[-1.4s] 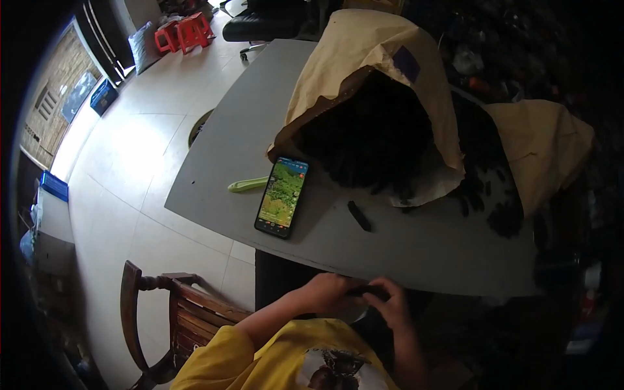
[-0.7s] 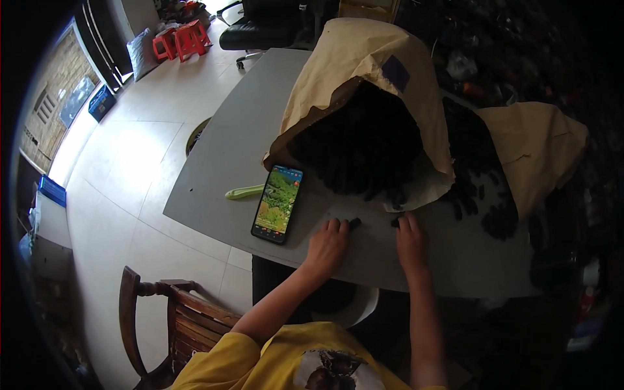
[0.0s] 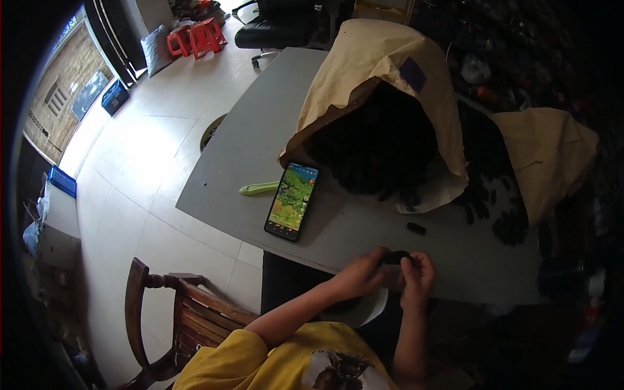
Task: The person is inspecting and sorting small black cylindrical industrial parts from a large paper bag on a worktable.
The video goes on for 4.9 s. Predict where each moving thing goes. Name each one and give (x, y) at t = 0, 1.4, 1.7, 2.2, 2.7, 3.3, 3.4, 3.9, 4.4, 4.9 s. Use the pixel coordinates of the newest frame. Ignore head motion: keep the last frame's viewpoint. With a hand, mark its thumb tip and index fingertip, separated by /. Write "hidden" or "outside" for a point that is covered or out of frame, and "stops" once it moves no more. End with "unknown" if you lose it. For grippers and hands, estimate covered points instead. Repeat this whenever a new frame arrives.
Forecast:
short black plastic part: (416, 228) (413, 233) (405, 243) (421, 264) (401, 281) (408, 283) (408, 280) hidden hidden hidden
long black plastic part: hidden hidden hidden (379, 226) (386, 261) (389, 281) (398, 280) hidden hidden hidden
short black plastic part: hidden hidden hidden hidden hidden hidden hidden hidden (407, 240) (409, 253)
left hand: (388, 273)/(388, 253) (417, 193)/(421, 176) (388, 217)/(392, 207) (383, 237)/(381, 229) (381, 271)/(383, 259) (391, 289)/(397, 274) (383, 277)/(388, 263) (363, 238)/(360, 229) (344, 224)/(351, 223) (364, 254)/(367, 242)
right hand: (404, 259)/(408, 259) (408, 237)/(412, 224) (401, 246)/(407, 238) (413, 259)/(419, 254) (410, 272)/(409, 269) (399, 279)/(406, 271) (416, 265)/(421, 267) (431, 205)/(439, 190) (438, 241)/(442, 225) (405, 254)/(411, 242)

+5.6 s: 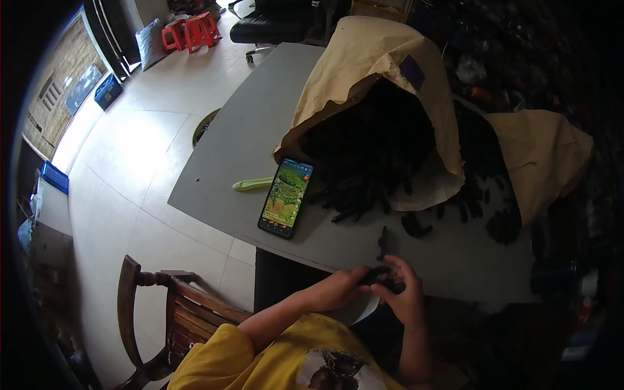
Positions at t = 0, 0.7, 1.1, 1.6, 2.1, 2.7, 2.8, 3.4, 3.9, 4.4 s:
long black plastic part: (373, 275) (362, 297) hidden hidden hidden hidden hidden hidden hidden hidden
short black plastic part: (392, 286) (375, 302) hidden hidden hidden hidden hidden hidden hidden hidden
long black plastic part: (382, 243) (382, 243) (381, 239) (380, 251) (388, 264) (393, 264) hidden hidden hidden hidden
short black plastic part: (410, 226) (410, 226) (410, 226) (410, 265) (396, 276) hidden hidden hidden hidden hidden
short black plastic part: hidden hidden hidden (409, 225) (409, 225) (409, 225) (409, 226) (408, 260) (402, 271) (393, 279)
long black plastic part: hidden hidden hidden (345, 214) (345, 214) (345, 214) (344, 216) (341, 230) (380, 260) (384, 266)
left hand: (369, 288)/(370, 271) (353, 310)/(354, 296) (371, 258)/(382, 245) (379, 266)/(373, 251) (381, 284)/(384, 260) (369, 262)/(373, 243) (351, 228)/(351, 213) (339, 236)/(336, 223) (377, 272)/(375, 259) (381, 286)/(383, 270)
right hand: (377, 280)/(386, 265) (358, 303)/(364, 288) (412, 252)/(417, 240) (401, 262)/(402, 260) (389, 276)/(395, 274) (400, 257)/(406, 248) (406, 238)/(413, 229) (398, 255)/(406, 253) (387, 263)/(395, 269) (376, 273)/(391, 272)

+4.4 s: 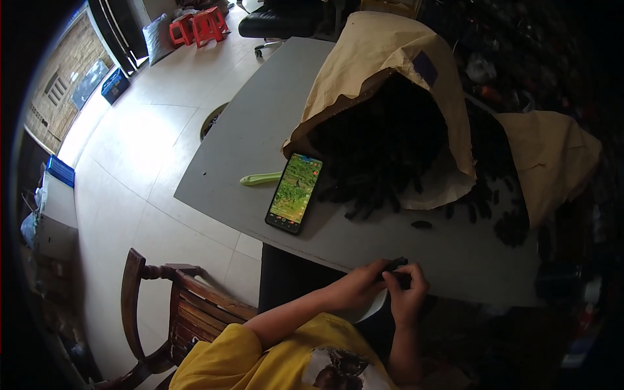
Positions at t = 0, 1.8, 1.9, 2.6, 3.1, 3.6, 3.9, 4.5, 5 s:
short black plastic part: (421, 224) (405, 276) (403, 278) hidden hidden hidden hidden hidden hidden
long black plastic part: hidden (376, 211) (376, 211) (374, 213) (375, 224) (375, 235) (370, 244) (384, 262) (386, 276)
short black plastic part: hidden hidden hidden hidden hidden (416, 245) (413, 255) (395, 271) (402, 277)
left hand: (389, 285)/(392, 269) (389, 280)/(391, 257) (389, 282)/(391, 259) (378, 247)/(380, 227) (382, 225)/(376, 216) (361, 240)/(369, 228) (356, 245)/(363, 238) (383, 274)/(383, 258) (382, 285)/(392, 264)
right hand: (384, 272)/(399, 271) (393, 271)/(400, 262) (390, 272)/(397, 263) (411, 253)/(419, 241) (436, 196)/(457, 181) (420, 235)/(426, 216) (412, 260)/(419, 254) (394, 273)/(396, 265) (396, 276)/(399, 263)

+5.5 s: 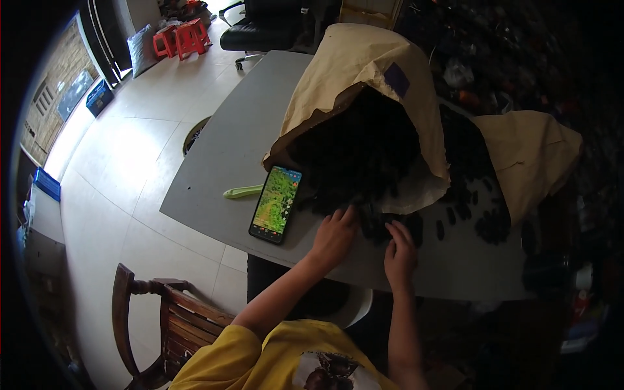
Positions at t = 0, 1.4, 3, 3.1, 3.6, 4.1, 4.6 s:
long black plastic part: hidden hidden (363, 243) (368, 246) (380, 262) (372, 280) hidden
short black plastic part: hidden hidden (397, 261) (388, 261) (388, 272) (387, 287) hidden
left hand: (349, 233)/(356, 218) (351, 264)/(345, 247) (362, 256)/(360, 239) (365, 260)/(363, 242) (375, 279)/(379, 257) (365, 292)/(370, 282) (334, 230)/(341, 216)
right hand: (394, 239)/(391, 225) (404, 249)/(407, 243) (390, 257)/(393, 257) (388, 259)/(391, 259) (384, 271)/(387, 267) (375, 285)/(376, 273) (382, 266)/(385, 257)

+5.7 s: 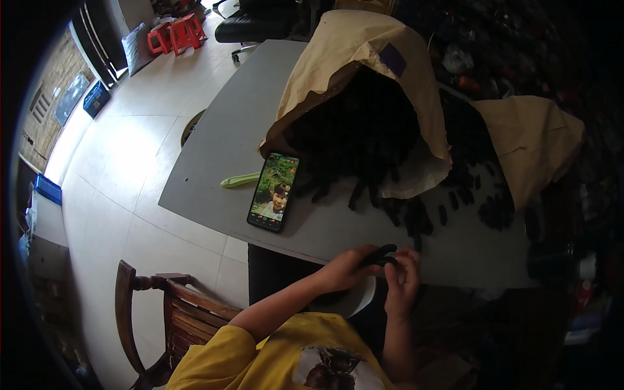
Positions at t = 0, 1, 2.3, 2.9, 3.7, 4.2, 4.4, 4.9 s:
short black plastic part: (388, 262) (388, 248) hidden hidden hidden hidden hidden hidden
long black plastic part: hidden hidden (355, 235) (381, 249) hidden hidden hidden hidden
short black plastic part: hidden hidden (391, 253) (391, 264) (403, 270) hidden hidden hidden
long black plastic part: hidden hidden hidden hidden (349, 215) (340, 216) (355, 234) (380, 258)
short black plastic part: hidden hidden hidden (417, 241) (417, 241) (420, 244) (396, 259) (402, 269)
left hand: (377, 268)/(381, 252) (373, 264)/(380, 245) (357, 224)/(366, 231) (381, 262)/(380, 248) (359, 237)/(361, 217) (334, 220)/(331, 207) (357, 243)/(353, 229) (377, 272)/(376, 253)
right hand: (387, 265)/(394, 258) (382, 253)/(393, 235) (401, 251)/(404, 241) (397, 254)/(399, 249) (417, 256)/(418, 251) (419, 249)/(425, 245) (392, 262)/(399, 256) (389, 265)/(390, 262)

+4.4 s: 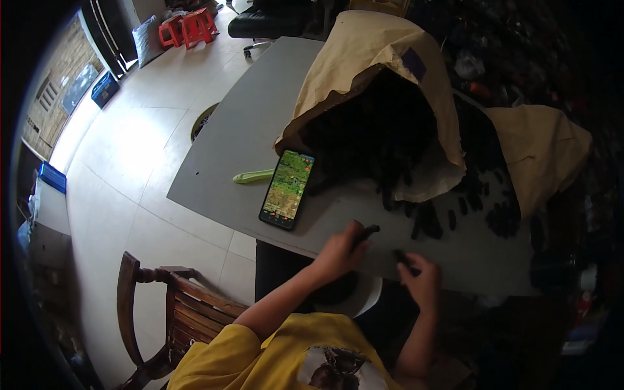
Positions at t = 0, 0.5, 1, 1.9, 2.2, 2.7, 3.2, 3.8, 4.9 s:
long black plastic part: (365, 235) (389, 259) (387, 263) hidden hidden hidden hidden hidden hidden
short black plastic part: (405, 261) (411, 271) (406, 274) hidden hidden hidden hidden hidden hidden
long black plastic part: hidden hidden hidden hidden hidden (380, 247) (374, 258) (383, 250) hidden
short black plastic part: hidden hidden hidden (416, 226) (417, 227) (397, 250) (392, 261) (392, 263) hidden
long black plastic part: hidden hidden hidden hidden hidden (333, 203) (333, 203) (333, 203) (353, 223)
left hand: (367, 244)/(363, 230) (386, 273)/(386, 255) (384, 279)/(389, 259) (334, 212)/(335, 195) (340, 224)/(345, 211) (371, 256)/(373, 243) (374, 259)/(377, 251) (382, 267)/(383, 244) (347, 236)/(345, 224)
right hand: (400, 265)/(407, 258) (398, 267)/(399, 264) (395, 272)/(397, 268) (382, 274)/(382, 267) (412, 228)/(420, 229) (402, 252)/(399, 238) (399, 265)/(396, 252) (389, 268)/(391, 254) (421, 248)/(427, 238)

